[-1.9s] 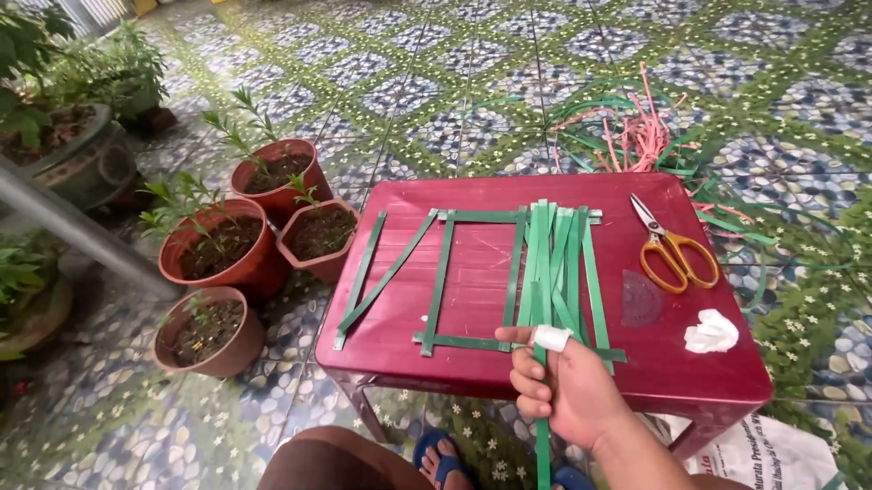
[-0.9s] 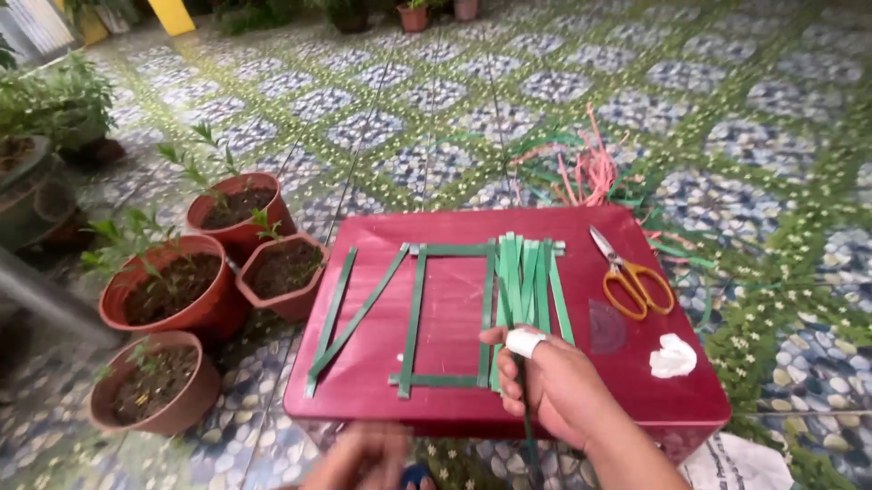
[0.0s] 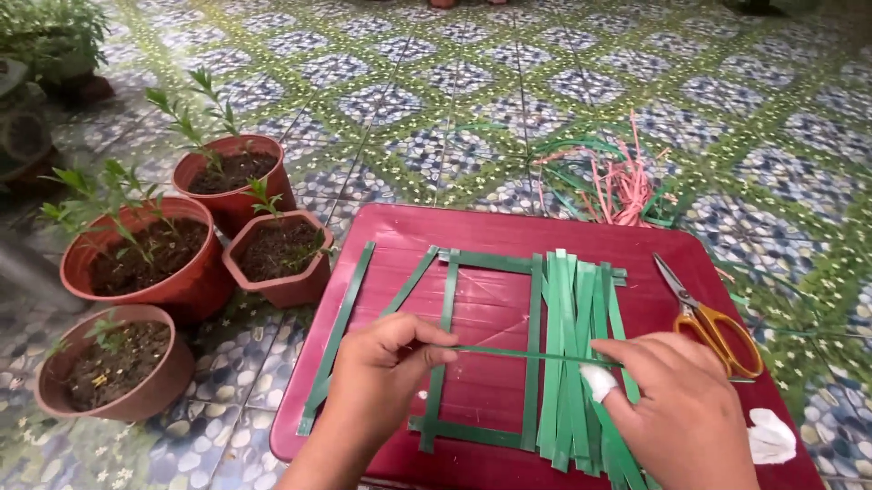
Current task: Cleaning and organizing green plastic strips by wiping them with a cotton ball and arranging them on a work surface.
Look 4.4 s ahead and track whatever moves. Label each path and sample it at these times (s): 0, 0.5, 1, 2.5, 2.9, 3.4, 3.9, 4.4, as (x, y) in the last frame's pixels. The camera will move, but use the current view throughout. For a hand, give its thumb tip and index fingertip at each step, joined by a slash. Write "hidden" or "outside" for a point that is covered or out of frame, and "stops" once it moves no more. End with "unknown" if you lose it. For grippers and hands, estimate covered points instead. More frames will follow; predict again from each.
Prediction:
long green plastic strip: (589, 361) (609, 340) (625, 367) (650, 378) (623, 366) (591, 344) (566, 332) (563, 332)
left hand: (452, 355)/(452, 346) (454, 349)/(450, 341) (489, 377)/(488, 365) (512, 389)/(511, 372) (481, 367)/(482, 359) (450, 341)/(452, 333) (437, 326)/(440, 317) (439, 325)/(440, 316)
right hand: (610, 378)/(598, 349) (549, 415)/(522, 380) (562, 373)/(548, 353) (562, 383)/(545, 362) (573, 378)/(559, 349) (615, 352)/(597, 333) (633, 343)/(610, 327) (635, 342)/(612, 327)

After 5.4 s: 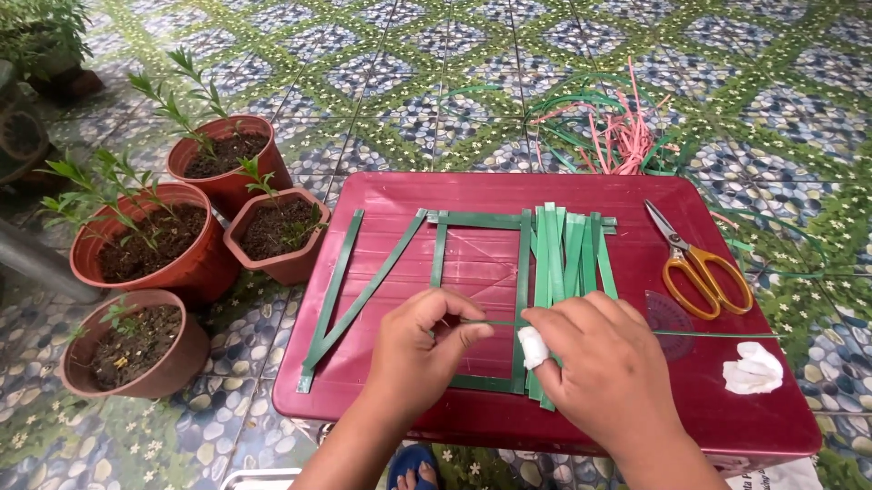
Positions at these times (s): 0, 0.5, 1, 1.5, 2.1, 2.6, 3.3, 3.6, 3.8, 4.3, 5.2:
long green plastic strip: (616, 331) (610, 332) (591, 329) (575, 325) (551, 340) (538, 338) (516, 320) (533, 311) (570, 334) (529, 322) (452, 329)
left hand: (492, 329)/(478, 323) (499, 338)/(489, 333) (480, 332)/(475, 329) (474, 325)/(467, 313) (508, 341)/(503, 333) (495, 340)/(486, 328) (464, 324)/(454, 311) (439, 308)/(420, 298) (474, 337)/(462, 322) (460, 327)/(445, 310) (484, 338)/(477, 328)
right hand: (532, 338)/(529, 318) (527, 337)/(528, 328) (535, 335)/(531, 324) (549, 338)/(533, 316) (522, 344)/(521, 340) (525, 348)/(514, 327) (545, 340)/(534, 321) (562, 333)/(550, 316) (537, 345)/(524, 324) (555, 341)/(534, 316) (523, 345)/(518, 330)

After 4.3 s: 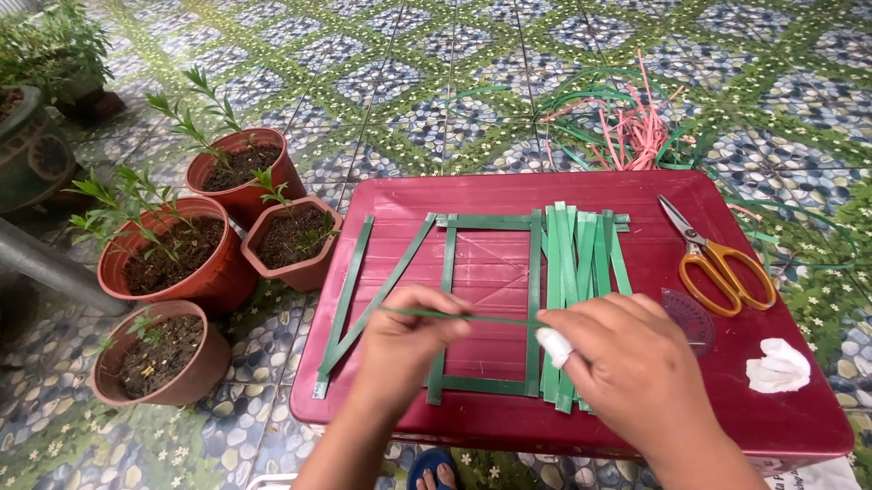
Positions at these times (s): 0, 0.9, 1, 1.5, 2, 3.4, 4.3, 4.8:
long green plastic strip: (540, 324) (463, 332) (466, 332) (401, 327) (386, 327) (368, 347) (372, 355) (372, 354)
left hand: (471, 331)/(455, 314) (494, 341)/(487, 331) (500, 342)/(499, 331) (492, 337)/(491, 331) (497, 341)/(497, 337) (518, 356)/(517, 344) (512, 346)/(512, 340) (510, 348)/(510, 339)
right hand: (567, 342)/(545, 318) (534, 347)/(529, 332) (531, 347)/(531, 334) (535, 344)/(533, 336) (526, 347)/(528, 338) (530, 353)/(537, 344) (551, 348)/(545, 339) (545, 349)/(545, 341)

